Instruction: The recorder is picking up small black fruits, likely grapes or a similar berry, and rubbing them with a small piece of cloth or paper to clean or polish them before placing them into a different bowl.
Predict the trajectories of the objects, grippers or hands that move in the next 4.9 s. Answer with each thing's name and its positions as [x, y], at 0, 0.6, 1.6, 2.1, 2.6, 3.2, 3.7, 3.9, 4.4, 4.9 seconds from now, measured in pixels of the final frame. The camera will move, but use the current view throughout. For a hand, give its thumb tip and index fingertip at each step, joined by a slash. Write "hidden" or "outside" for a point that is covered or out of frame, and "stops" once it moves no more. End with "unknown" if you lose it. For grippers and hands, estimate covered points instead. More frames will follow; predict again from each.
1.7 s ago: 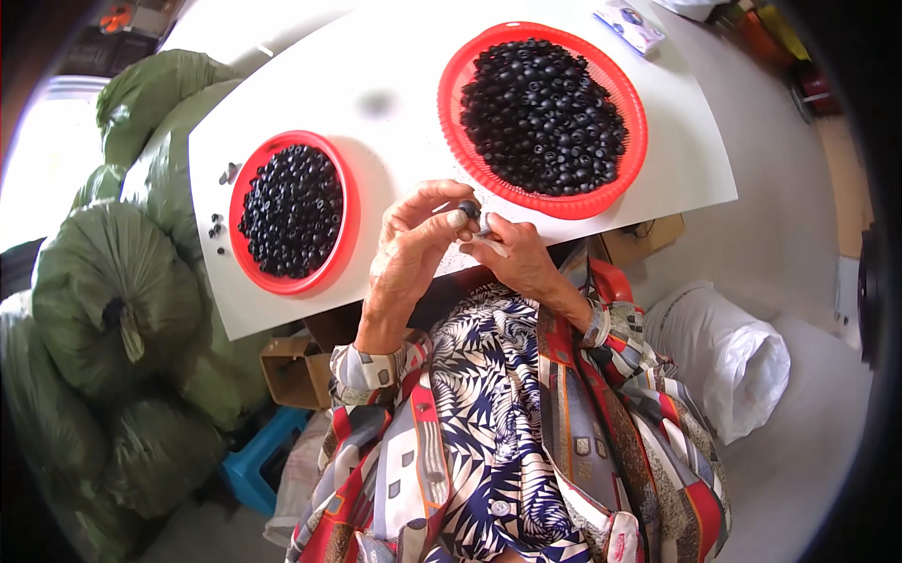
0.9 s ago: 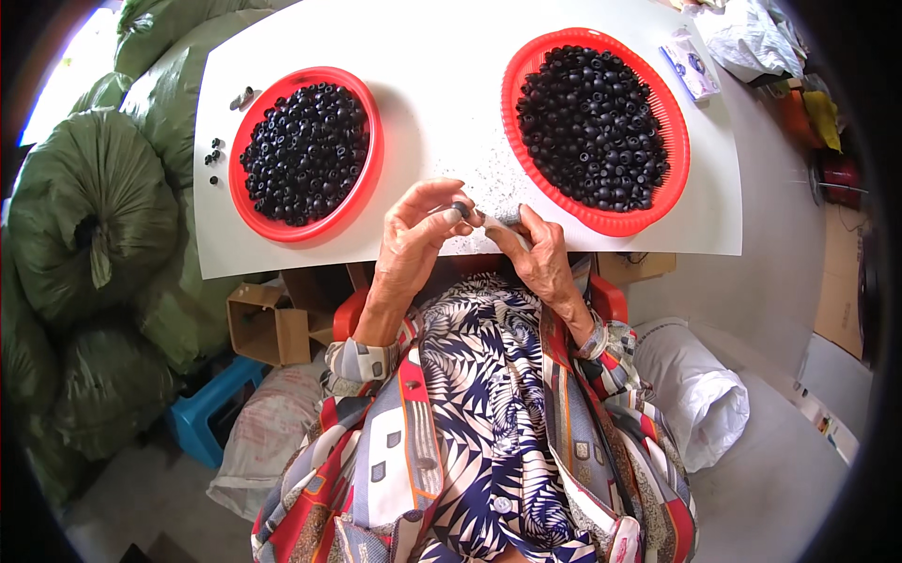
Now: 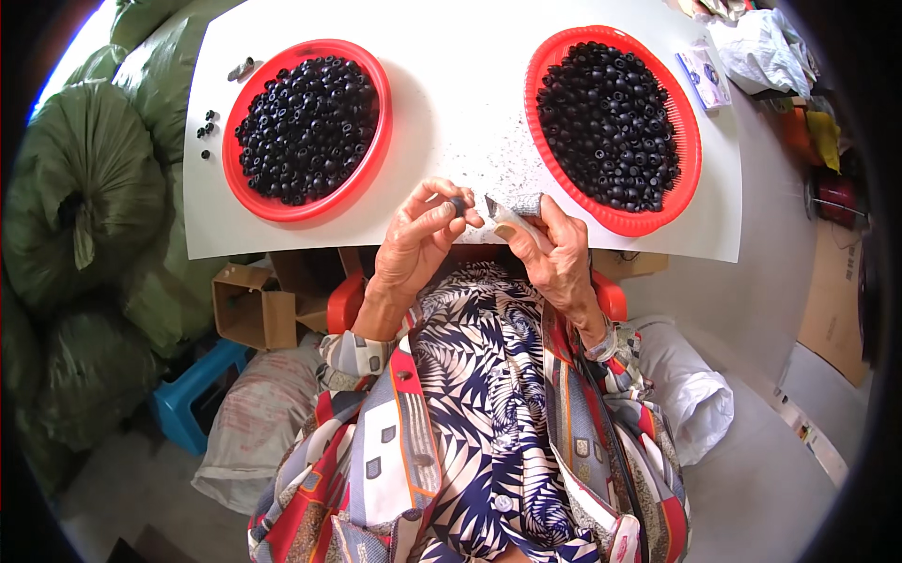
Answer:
small knife with wrapped handle: [513, 220] [514, 226] [491, 239] [490, 239] [481, 234] [498, 208] [512, 220] [514, 221] [511, 217] [506, 222]
small black bead: [458, 207] [467, 220] [458, 219] [457, 221] [451, 217] [439, 217] [457, 211] [461, 213] hidden hidden
left hand: [447, 209]/[451, 195] [460, 222]/[473, 207] [447, 229]/[452, 207] [450, 231]/[453, 208] [444, 227]/[439, 213] [430, 222]/[433, 195] [446, 213]/[459, 195] [443, 215]/[456, 199] [260, 114]/[258, 109] [485, 115]/[497, 103]
right hand: [500, 229]/[526, 227] [503, 235]/[528, 232] [478, 259]/[508, 244] [478, 257]/[508, 244] [470, 250]/[498, 238] [493, 213]/[510, 224] [507, 225]/[522, 233] [507, 226]/[528, 236] [502, 223]/[521, 231] [492, 226]/[516, 230]

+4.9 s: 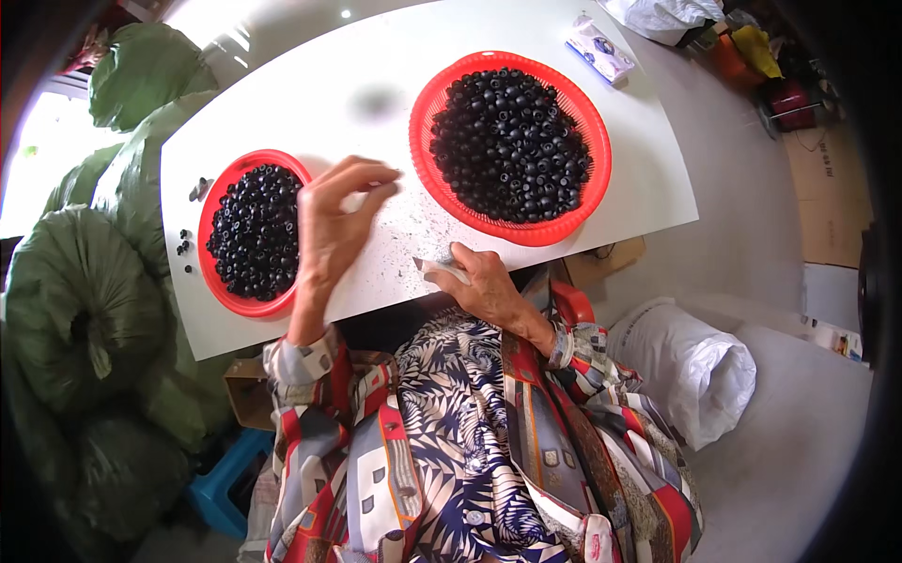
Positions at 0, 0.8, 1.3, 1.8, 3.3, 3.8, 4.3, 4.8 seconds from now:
small knife with wrapped handle: [441, 269] [439, 268] [446, 265] [444, 264] [449, 262] [440, 265] [431, 279] [426, 280]
small black bead: hidden hidden hidden [423, 216] [374, 257] [389, 261] [391, 265] [391, 270]
left hand: [379, 185]/[385, 172] [452, 168]/[450, 164] [468, 180]/[472, 161] [423, 225]/[426, 213] [370, 262]/[373, 245] [381, 270]/[384, 248] [380, 273]/[384, 256] [379, 275]/[384, 259]
right hand: [427, 277]/[454, 273] [430, 275]/[451, 272] [433, 271]/[453, 269] [435, 271]/[452, 268] [440, 271]/[459, 270] [430, 278]/[465, 273] [419, 296]/[447, 282] [415, 297]/[446, 281]

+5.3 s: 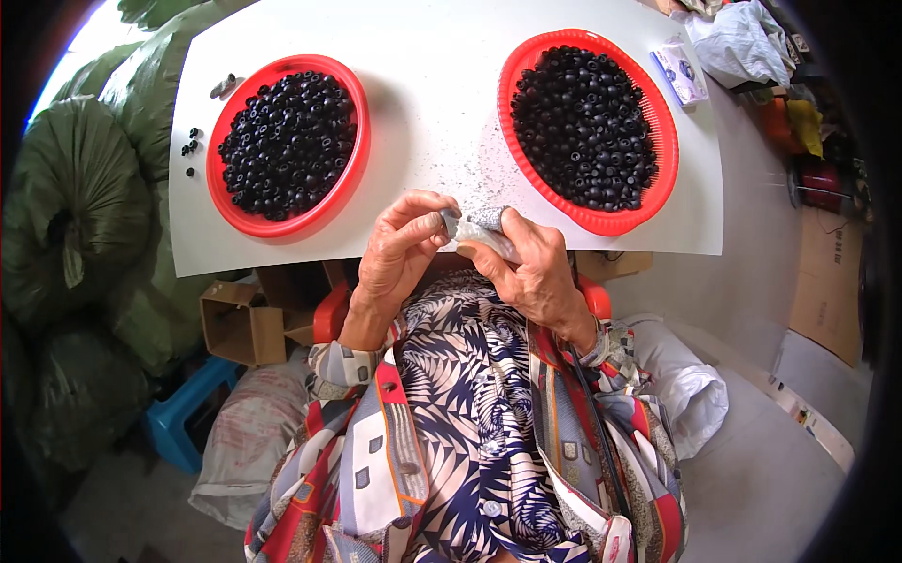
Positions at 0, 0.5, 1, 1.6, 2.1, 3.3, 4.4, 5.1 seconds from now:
small knife with wrapped handle: [481, 235] [470, 238] [474, 205] [486, 222] [492, 226] [492, 221] [492, 227] [494, 229]
small black bead: [445, 215] [437, 221] [414, 217] [421, 217] [437, 222] hidden hidden hidden
small black bead: hidden hidden hidden hidden hidden hidden [420, 204] [437, 214]
left hand: [434, 219]/[440, 203] [427, 223]/[430, 210] [404, 223]/[404, 213] [409, 223]/[417, 202] [419, 221]/[433, 206] [527, 124]/[549, 116] [393, 204]/[418, 191] [431, 217]/[438, 200]
right hand: [464, 251]/[501, 242] [454, 252]/[487, 243] [467, 211]/[493, 224] [481, 225]/[505, 240] [488, 229]/[510, 245] [486, 225]/[503, 228] [486, 232]/[503, 242] [485, 238]/[509, 240]

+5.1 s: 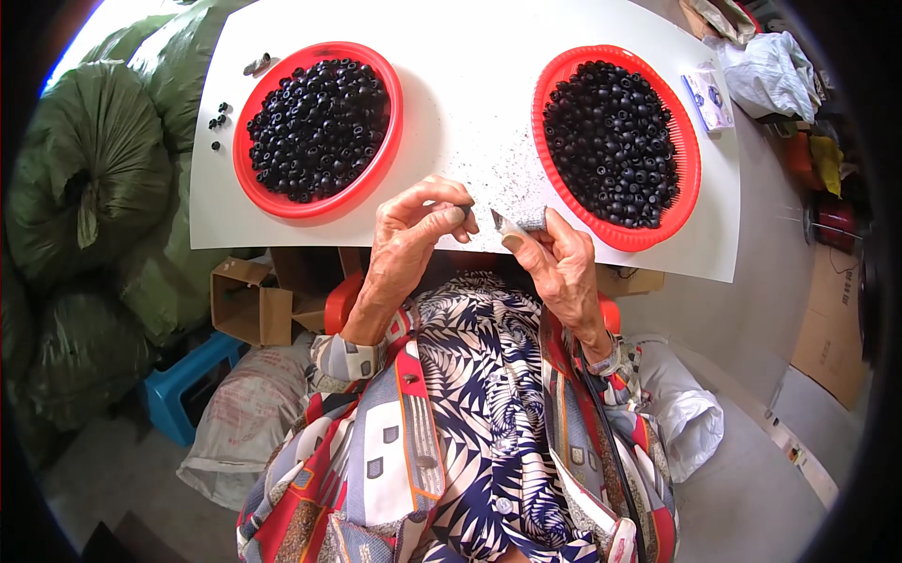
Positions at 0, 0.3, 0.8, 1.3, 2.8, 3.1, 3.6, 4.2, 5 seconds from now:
small knife with wrapped handle: [517, 232] [509, 241] [504, 239] [500, 238] [516, 228] [517, 223] [516, 224] [504, 248] [493, 252]
small black bead: [464, 211] [465, 212] [468, 217] [468, 217] [456, 225] [444, 219] [378, 166] [463, 219] [462, 231]
left hand: [457, 214]/[466, 198] [453, 217]/[456, 194] [458, 225]/[458, 203] [458, 224]/[459, 204] [443, 227]/[459, 209] [428, 219]/[438, 205] [367, 171]/[369, 156] [444, 215]/[457, 207] [447, 223]/[456, 220]
right hand: [508, 240]/[531, 245] [489, 253]/[522, 249] [483, 258]/[515, 248] [483, 252]/[517, 247] [509, 231]/[532, 247] [512, 227]/[540, 249] [512, 229]/[532, 242] [485, 260]/[513, 253] [480, 265]/[495, 255]

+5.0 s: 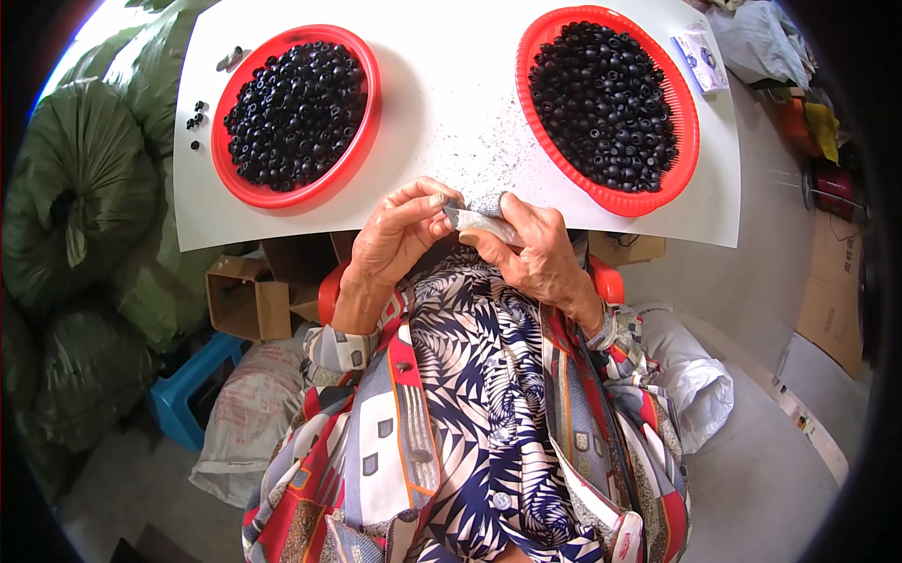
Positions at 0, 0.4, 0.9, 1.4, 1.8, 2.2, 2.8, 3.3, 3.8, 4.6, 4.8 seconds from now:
small knife with wrapped handle: [483, 225] [469, 220] [497, 192] [509, 193] [507, 194] [497, 196] [490, 198] [485, 199] [500, 198] stops
small black bead: [450, 205] [435, 208] [423, 208] [433, 201] hidden hidden hidden hidden hidden hidden hidden
small black bead: hidden hidden hidden hidden hidden hidden hidden [581, 97] [490, 157] [465, 179] [464, 180]
left hand: [433, 199]/[443, 195] [421, 202]/[427, 198] [401, 203]/[419, 190] [418, 199]/[430, 185] [288, 116]/[284, 104] [331, 83]/[330, 69] [563, 86]/[583, 67] [575, 112]/[592, 83] [474, 158]/[491, 142] [445, 181]/[461, 165] [447, 182]/[464, 162]
right hand: [471, 241]/[486, 228] [453, 233]/[483, 227] [490, 195]/[514, 207] [503, 201]/[522, 208] [497, 199]/[516, 205] [486, 205]/[504, 200] [478, 204]/[499, 200] [478, 204]/[503, 204] [485, 212]/[491, 200] [492, 203]/[515, 203] [493, 202]/[513, 202]

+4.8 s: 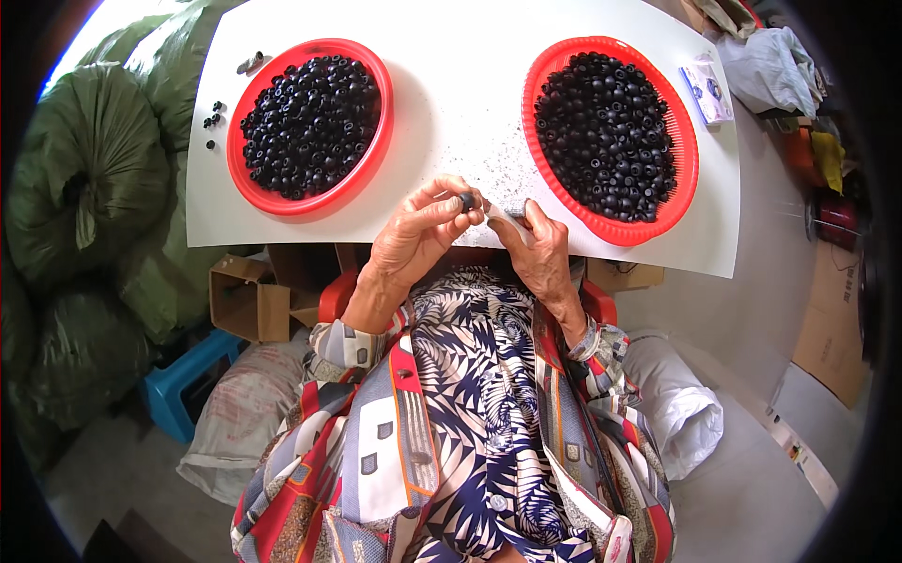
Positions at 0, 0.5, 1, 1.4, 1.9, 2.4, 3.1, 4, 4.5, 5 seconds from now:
small knife with wrapped handle: [505, 220] [504, 219] [509, 216] [501, 235] [491, 231] [488, 231] [498, 200] [480, 229] [487, 223] [490, 220]
small black bead: [467, 201] [469, 206] [465, 200] [468, 205] [462, 210] [458, 209] [446, 217] [444, 208] stops
left hand: [450, 203]/[468, 184] [454, 203]/[470, 191] [457, 205]/[463, 185] [459, 210]/[460, 191] [451, 216]/[452, 196] [445, 217]/[446, 197] [442, 226]/[441, 211] [439, 216]/[436, 195] [434, 208]/[438, 192] [431, 209]/[436, 193]
right hand: [494, 224]/[513, 225] [492, 223]/[516, 226] [498, 223]/[516, 225] [480, 245]/[515, 242] [476, 244]/[508, 239] [471, 243]/[505, 237] [488, 204]/[504, 214] [463, 245]/[470, 229] [475, 249]/[463, 225] [480, 246]/[468, 223]

